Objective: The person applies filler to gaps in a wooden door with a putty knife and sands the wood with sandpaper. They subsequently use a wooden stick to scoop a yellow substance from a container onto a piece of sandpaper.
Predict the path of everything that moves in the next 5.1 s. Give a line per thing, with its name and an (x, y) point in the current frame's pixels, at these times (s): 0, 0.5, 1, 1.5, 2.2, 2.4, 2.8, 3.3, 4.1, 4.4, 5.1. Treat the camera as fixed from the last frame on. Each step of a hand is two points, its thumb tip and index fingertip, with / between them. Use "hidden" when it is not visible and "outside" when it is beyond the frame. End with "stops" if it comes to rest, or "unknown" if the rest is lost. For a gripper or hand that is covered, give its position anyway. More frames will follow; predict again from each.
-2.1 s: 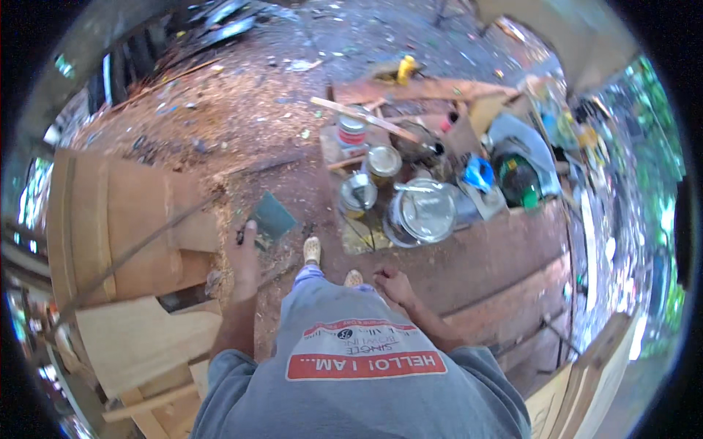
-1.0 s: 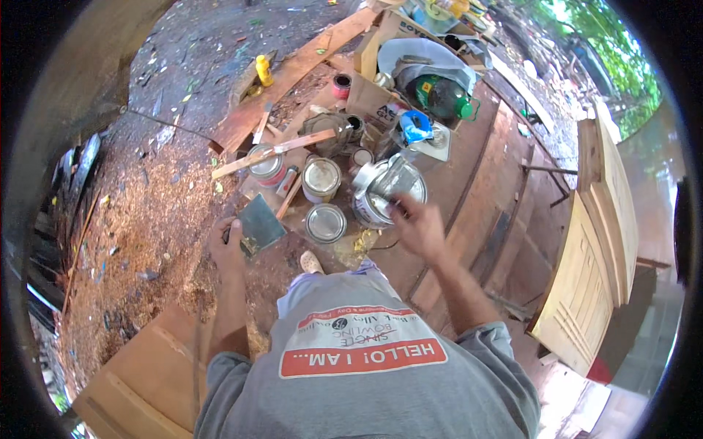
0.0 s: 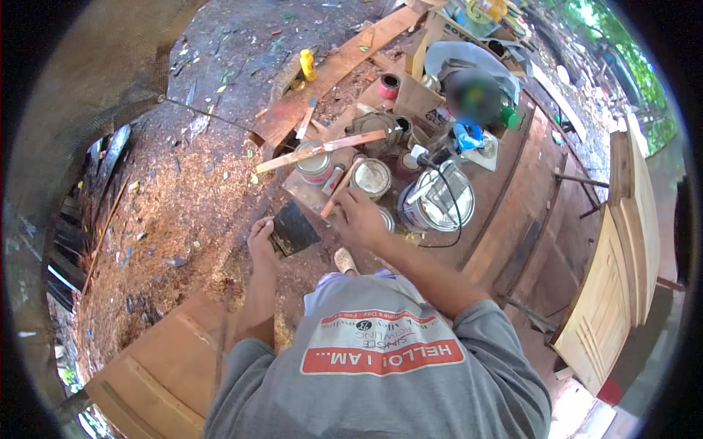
wide metal putty scraper: (292, 228) (295, 274) (331, 256) (330, 282) (528, 306) (574, 288) (595, 286) (589, 318) (585, 318) (586, 320) (592, 329)
long wooden stick: (320, 149) (319, 145) (460, 165) (514, 310) (521, 360) (538, 363) (564, 355) (538, 367) (525, 368) (526, 362) (519, 360)
yellow-labelled filler can: (382, 221) (382, 221) (382, 221) (380, 261) (547, 302) (579, 300) (593, 305) (581, 342) stops
round metal can lid with yellow underside: (382, 218) (382, 218) (382, 218) (383, 254) (560, 302) (591, 305) (607, 313) (595, 351) (593, 354) (596, 355) (605, 350)
left hand: (270, 222)/(271, 218) (276, 253)/(283, 258) (363, 252)/(378, 198) (363, 269)/(375, 219) (537, 305)/(560, 275) (572, 302)/(590, 285) (593, 298)/(601, 302) (581, 334)/(585, 345) (576, 335)/(581, 346) (578, 338)/(579, 346) (595, 346)/(586, 342)
right hand: (341, 214)/(337, 200) (340, 148)/(338, 134) (458, 223)/(462, 216) (486, 336)/(488, 333) (498, 366)/(496, 366) (516, 365)/(516, 365) (550, 349)/(546, 351) (533, 350)/(528, 352) (519, 351)/(514, 353) (520, 344)/(515, 346) (516, 341)/(509, 343)

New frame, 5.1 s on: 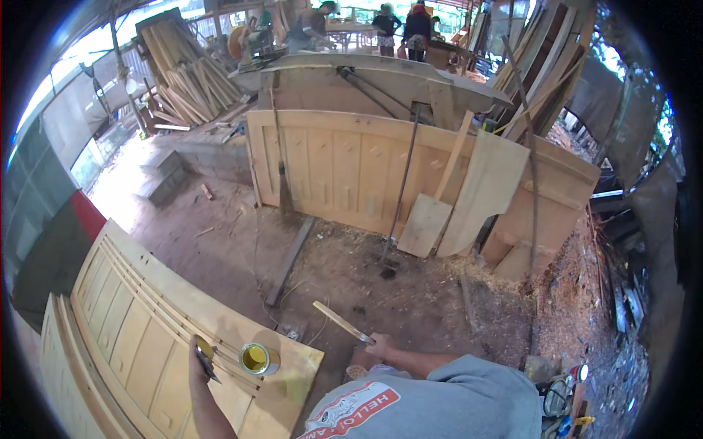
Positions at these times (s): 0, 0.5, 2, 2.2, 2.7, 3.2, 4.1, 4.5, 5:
wide metal putty scraper: (208, 365) (223, 369) (216, 380) (241, 390) (274, 380) (286, 370) (286, 371) (285, 400) hidden
long wooden stick: (346, 325) (365, 328) (327, 316) (284, 324) hidden hidden (264, 319) (275, 307) (266, 322)
round metal can lid with yellow underside: (203, 348) (221, 349) (227, 350) stops
left hand: (191, 338)/(206, 344) (204, 347)/(219, 349) (191, 372)/(208, 366) (211, 385)/(228, 375) (241, 384)/(254, 378) (268, 377)/(263, 368) (273, 374)/(278, 375) (280, 405)/(279, 400) (295, 391)/(291, 388)
right hand: (365, 348)/(369, 343) (386, 352)/(388, 347) (348, 344)/(350, 340) (307, 358)/(309, 353) (283, 381)/(281, 370) (288, 365)/(284, 354) (297, 349)/(294, 343) (310, 320)/(305, 311) (270, 325)/(268, 324)

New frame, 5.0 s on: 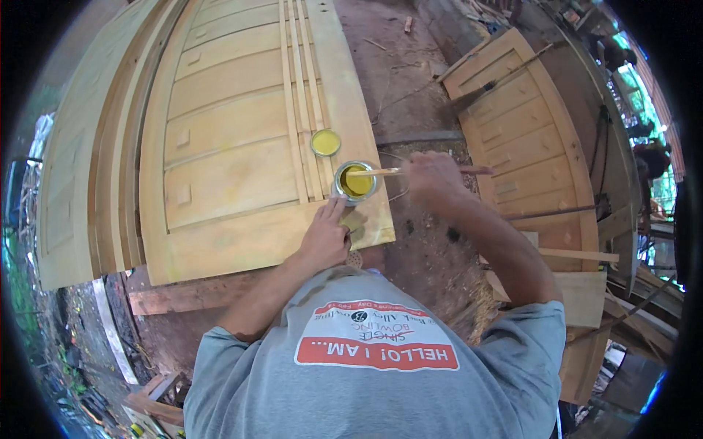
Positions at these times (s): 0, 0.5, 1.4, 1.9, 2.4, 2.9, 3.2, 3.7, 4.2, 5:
wide metal putty scraper: hidden hidden (344, 232) (310, 203) (315, 187) (313, 187) (320, 186) (350, 176) (350, 174) (344, 176)
long wooden stick: (412, 171) (387, 163) (415, 174) (432, 184) (437, 184) (439, 182) (441, 178) (431, 184) (415, 190) (410, 189)
left hand: (346, 240)/(342, 233) (349, 243)/(343, 234) (338, 237)/(335, 231) (296, 202)/(303, 202) (300, 186)/(307, 184) (297, 186)/(303, 186) (305, 184)/(312, 182) (329, 173)/(339, 169) (324, 176)/(337, 166) (317, 180)/(332, 169)
right hand: (413, 179)/(410, 174) (363, 182)/(365, 177) (407, 188)/(407, 185) (442, 191)/(439, 184) (457, 196)/(453, 190) (459, 195)/(458, 189) (465, 195)/(461, 187) (455, 200)/(451, 194) (441, 203)/(437, 201) (426, 209)/(423, 186)

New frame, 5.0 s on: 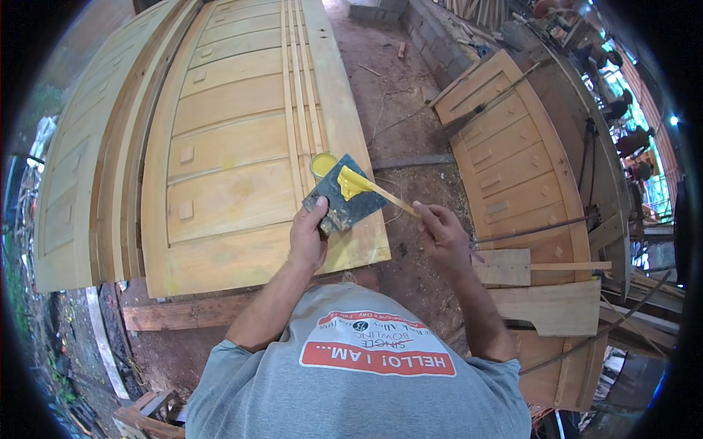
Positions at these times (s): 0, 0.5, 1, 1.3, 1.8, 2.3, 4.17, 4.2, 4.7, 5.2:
long wooden stick: (406, 207) (403, 207) (406, 206) (408, 204) (406, 201) (407, 194) (399, 218) (400, 218) (397, 217) (401, 194)
right hand: (421, 226)/(418, 205) (414, 225)/(411, 203) (418, 225)/(418, 200) (420, 225)/(421, 200) (415, 228)/(420, 207) (418, 229)/(423, 208) (406, 243)/(404, 222) (407, 243)/(405, 223) (412, 246)/(409, 227) (406, 229)/(412, 213)

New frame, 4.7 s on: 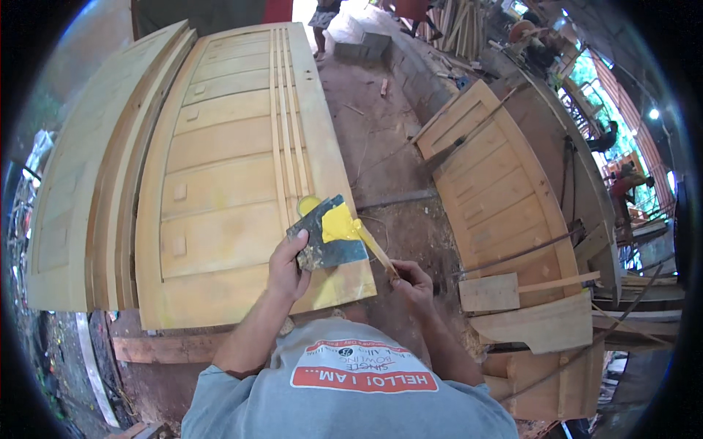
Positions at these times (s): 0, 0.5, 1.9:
wide metal putty scraper: (327, 234) (328, 235) (347, 236)
long wooden stick: (380, 255) (383, 233) (383, 234)
left hand: (302, 232)/(318, 220) (303, 233)/(320, 220) (320, 231)/(339, 223)
right hand: (395, 282)/(392, 264) (389, 266)/(394, 250) (393, 270)/(379, 257)

